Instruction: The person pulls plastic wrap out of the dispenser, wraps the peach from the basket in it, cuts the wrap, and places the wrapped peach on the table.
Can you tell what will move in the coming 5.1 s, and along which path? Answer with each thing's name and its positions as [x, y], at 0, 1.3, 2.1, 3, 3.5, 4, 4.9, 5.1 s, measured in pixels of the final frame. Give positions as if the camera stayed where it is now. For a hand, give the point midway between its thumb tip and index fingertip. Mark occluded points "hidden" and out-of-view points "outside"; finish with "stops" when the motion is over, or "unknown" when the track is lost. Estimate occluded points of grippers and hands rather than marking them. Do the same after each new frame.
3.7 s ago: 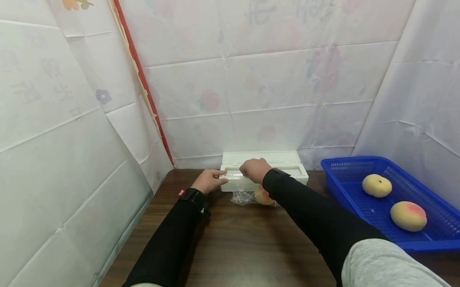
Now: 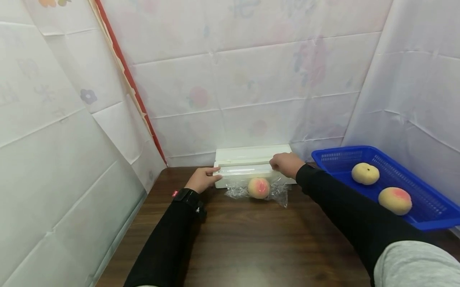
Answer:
yellow-pink peach: [259, 188] [259, 188] [261, 185] [259, 187] [260, 191] [261, 197] [261, 195] [262, 201]
sheet of clear plastic wrap: [257, 189] [257, 189] hidden hidden hidden hidden hidden [247, 212]
left hand: [215, 173] [214, 172] [253, 187] [251, 186] [254, 191] [253, 196] [253, 193] [254, 199]
right hand: [274, 164] [294, 166] [254, 188] [254, 189] [254, 193] [254, 198] [253, 197] [255, 203]

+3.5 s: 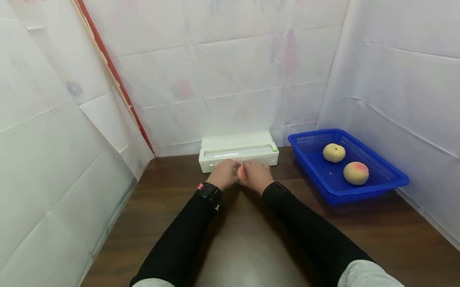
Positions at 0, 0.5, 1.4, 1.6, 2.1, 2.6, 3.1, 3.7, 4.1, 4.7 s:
yellow-pink peach: [242, 173] [242, 178] [242, 177] [243, 182] [246, 191] [246, 192] [246, 195] [245, 189] [247, 186] [247, 185]
sheet of clear plastic wrap: hidden hidden hidden [228, 190] [244, 197] [245, 198] [244, 199] [239, 192] [252, 189] [253, 187]
left hand: [236, 174] [236, 178] [236, 175] [236, 180] [239, 189] [237, 191] [239, 193] [238, 179] [240, 186] [242, 186]
right hand: [236, 175] [236, 179] [236, 179] [237, 184] [240, 194] [239, 194] [242, 196] [240, 187] [239, 179] [241, 176]

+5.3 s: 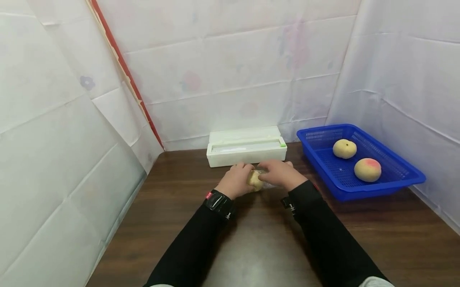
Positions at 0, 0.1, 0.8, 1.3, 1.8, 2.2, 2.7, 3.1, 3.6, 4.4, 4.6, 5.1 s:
yellow-pink peach: [255, 179] [255, 180] [250, 168] [250, 165] [249, 164] [251, 168] [253, 170] [252, 165] [252, 161] stops
sheet of clear plastic wrap: [262, 180] [262, 180] [261, 167] [261, 164] [259, 164] [259, 165] [259, 168] [260, 164] [260, 160] stops
left hand: [249, 180] [249, 180] [244, 169] [245, 162] [243, 164] [247, 166] [249, 173] [248, 165] [247, 160] stops
right hand: [251, 172] [252, 171] [258, 149] [261, 155] [255, 158] [258, 160] [259, 157] [264, 152] [267, 151] [261, 156] [259, 158] [258, 159]

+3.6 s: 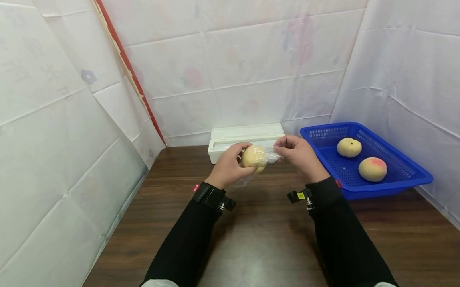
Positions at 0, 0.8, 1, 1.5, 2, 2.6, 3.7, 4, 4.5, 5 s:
yellow-pink peach: [254, 159] [254, 157] [253, 157] [253, 157] [250, 153] [249, 153] [251, 151] [250, 148] [244, 144] [242, 142]
sheet of clear plastic wrap: [262, 158] [260, 157] [259, 157] [258, 157] [254, 156] [252, 153] [253, 151] [252, 149] [248, 147] [252, 145]
left hand: [248, 157] [248, 156] [247, 157] [247, 156] [244, 152] [245, 153] [245, 151] [245, 146] [237, 141] [232, 138]
right hand: [269, 148] [263, 153] [260, 155] [260, 156] [258, 141] [250, 148] [249, 147] [250, 146] [258, 138] [269, 133]

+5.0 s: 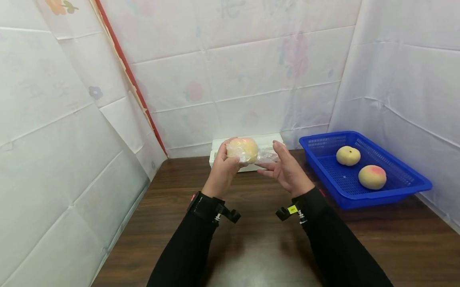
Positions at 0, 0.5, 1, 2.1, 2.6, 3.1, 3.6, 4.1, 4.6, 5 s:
sheet of clear plastic wrap: [253, 154] [252, 153] [252, 154] [242, 154] [244, 152] [247, 156] [248, 158] stops
right hand: [269, 142] [262, 149] [260, 150] [241, 158] [253, 144] [244, 152] [242, 153] [242, 156] [239, 156] [240, 152]

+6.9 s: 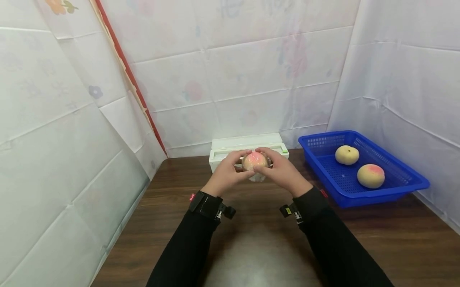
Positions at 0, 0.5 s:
yellow-pink peach: [255, 163] [254, 178]
sheet of clear plastic wrap: [256, 168] [255, 183]
left hand: [248, 162] [249, 180]
right hand: [248, 159] [248, 177]

